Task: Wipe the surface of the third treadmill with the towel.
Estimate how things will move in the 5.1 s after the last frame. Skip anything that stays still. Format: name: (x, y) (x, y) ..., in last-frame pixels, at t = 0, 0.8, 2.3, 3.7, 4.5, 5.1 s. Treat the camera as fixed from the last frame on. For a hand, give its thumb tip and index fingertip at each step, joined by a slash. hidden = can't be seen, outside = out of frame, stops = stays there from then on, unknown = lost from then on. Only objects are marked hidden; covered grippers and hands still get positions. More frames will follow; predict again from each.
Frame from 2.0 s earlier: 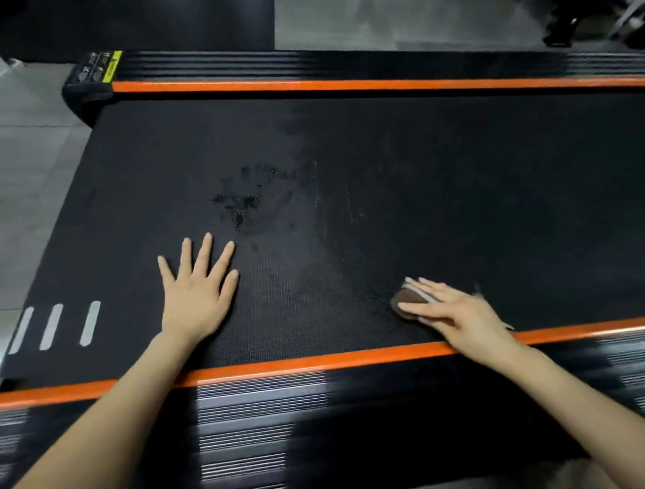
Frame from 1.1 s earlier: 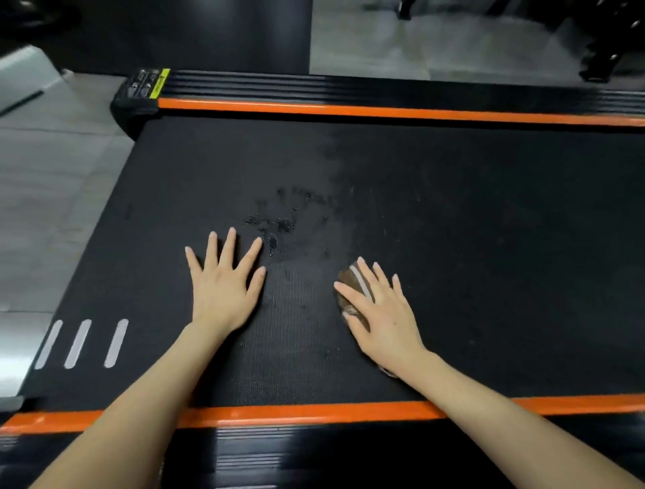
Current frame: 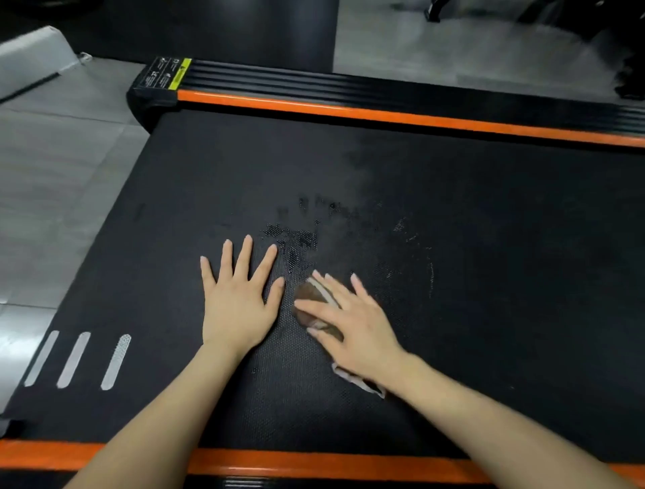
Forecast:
brown towel with white trim: (322, 311) (373, 187) (311, 190) (443, 364) (472, 415) (408, 279)
left hand: (280, 278)/(270, 246) (275, 225)/(269, 199) (272, 225)/(268, 199) (270, 228)/(263, 203) (248, 271)/(245, 241) (252, 274)/(250, 245)
right hand: (309, 328)/(293, 303) (360, 182)/(364, 168) (308, 210)/(300, 201) (435, 386)/(421, 337) (462, 421)/(450, 381) (395, 284)/(406, 246)

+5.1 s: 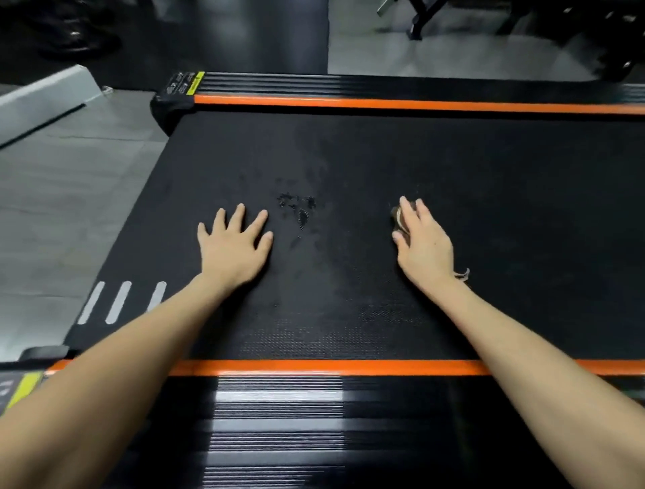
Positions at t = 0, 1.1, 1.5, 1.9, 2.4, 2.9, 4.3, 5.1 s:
brown towel with white trim: (406, 224) (360, 241) (345, 194) (321, 175) (286, 168) (298, 183) (277, 183) (258, 210)
left hand: (268, 231)/(264, 210) (239, 202)/(235, 180) (233, 198)/(232, 178) (233, 198)/(232, 180) (232, 199)/(231, 181) (232, 186)/(229, 176) (283, 201)/(293, 197) (268, 214)/(275, 211)
right hand: (396, 233)/(402, 198) (343, 252)/(347, 227) (333, 195)/(334, 178) (316, 186)/(311, 164) (280, 173)/(275, 155) (360, 191)/(367, 175) stops

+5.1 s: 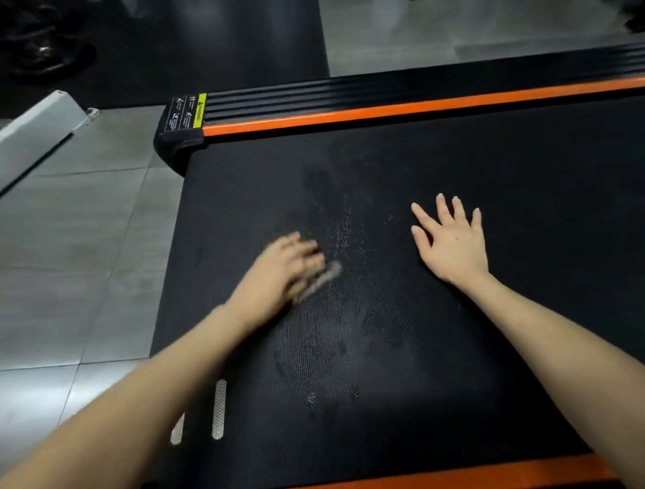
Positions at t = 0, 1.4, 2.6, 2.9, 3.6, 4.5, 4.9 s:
brown towel with white trim: (308, 272) (371, 415) (279, 418) (265, 451) (279, 390) (262, 260) (244, 254)
left hand: (322, 277)/(324, 265) (381, 443)/(385, 422) (288, 457)/(312, 423) (238, 388)/(248, 314) (200, 293)/(186, 266) (204, 261)/(188, 239) (210, 245)/(200, 220)
right hand: (416, 225)/(417, 205) (492, 313)/(484, 289) (502, 392)/(489, 352) (280, 442)/(288, 361) (288, 377)/(265, 338) (252, 278)/(253, 268) (243, 270)/(241, 259)

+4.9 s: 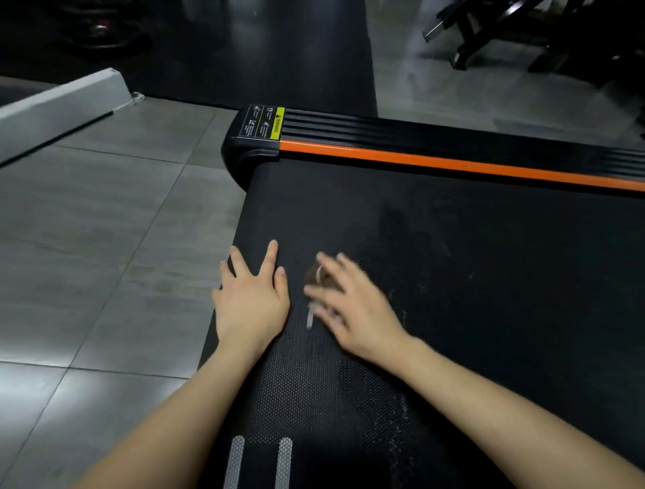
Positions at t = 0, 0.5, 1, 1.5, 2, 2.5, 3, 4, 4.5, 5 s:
brown towel with white trim: (321, 285) (312, 213) (325, 181) (361, 178) (349, 213) (363, 256) (405, 381) (339, 297) (325, 236) (312, 257)
left hand: (279, 267)/(270, 236) (280, 267)/(273, 236) (280, 267)/(273, 236) (283, 267)/(275, 235) (281, 265)/(272, 235) (278, 264)/(269, 238) (262, 325)/(239, 290) (245, 368)/(220, 328) (255, 323)/(244, 268) (255, 327)/(242, 275)
right hand: (317, 303)/(310, 289) (302, 223)/(299, 211) (313, 185)/(309, 176) (361, 179)/(356, 178) (345, 223)/(338, 208) (364, 271)/(356, 255) (402, 396)/(386, 368) (332, 302)/(323, 285) (320, 242)/(316, 229) (305, 270)/(302, 253)

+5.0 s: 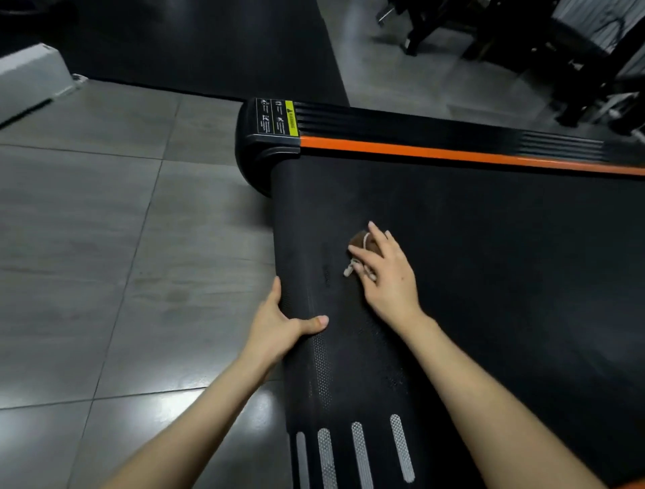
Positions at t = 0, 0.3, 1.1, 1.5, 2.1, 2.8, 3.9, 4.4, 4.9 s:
brown towel with white trim: (364, 252) (360, 290) (351, 186) (350, 171) (331, 161) (325, 165) (278, 178) (274, 198) (320, 169)
left hand: (334, 324)/(293, 276) (335, 322)/(280, 278) (326, 272)/(284, 239) (328, 268)/(283, 217) (319, 239)/(286, 201) (318, 239)/(289, 202) (313, 268)/(278, 235) (266, 246)/(257, 227) (291, 230)/(289, 208)
right hand: (356, 265)/(350, 249) (360, 305)/(343, 292) (340, 196)/(337, 183) (342, 171)/(341, 160) (321, 164)/(321, 153) (321, 166)/(323, 153) (276, 186)/(268, 184) (278, 208)/(272, 210) (317, 177)/(310, 170)

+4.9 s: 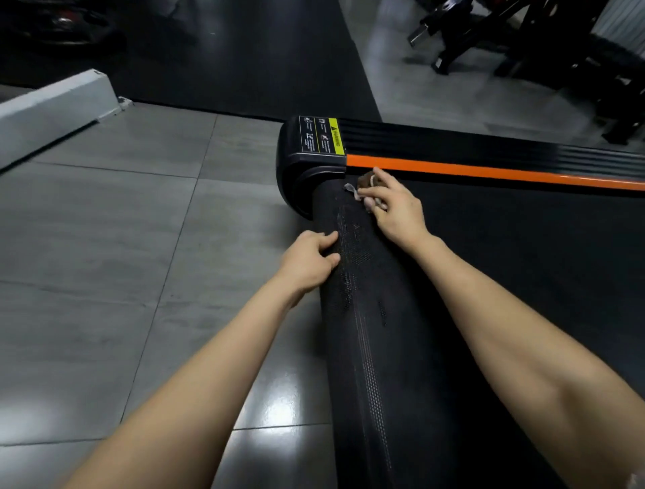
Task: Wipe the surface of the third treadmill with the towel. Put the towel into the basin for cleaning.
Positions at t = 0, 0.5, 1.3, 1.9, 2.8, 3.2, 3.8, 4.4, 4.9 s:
brown towel with white trim: (368, 190) (359, 269) outside outside (447, 486) (451, 260) (491, 477) hidden hidden
left hand: (337, 257)/(334, 232) (313, 304)/(318, 267) (282, 304)/(284, 285) (393, 328)/(401, 302) (393, 284)/(381, 257) (386, 277)/(375, 252) (407, 431)/(391, 402) unknown
right hand: (364, 198)/(356, 191) (363, 291)/(350, 281) outside outside outside (456, 275)/(445, 265) (488, 447)/(458, 415) unknown

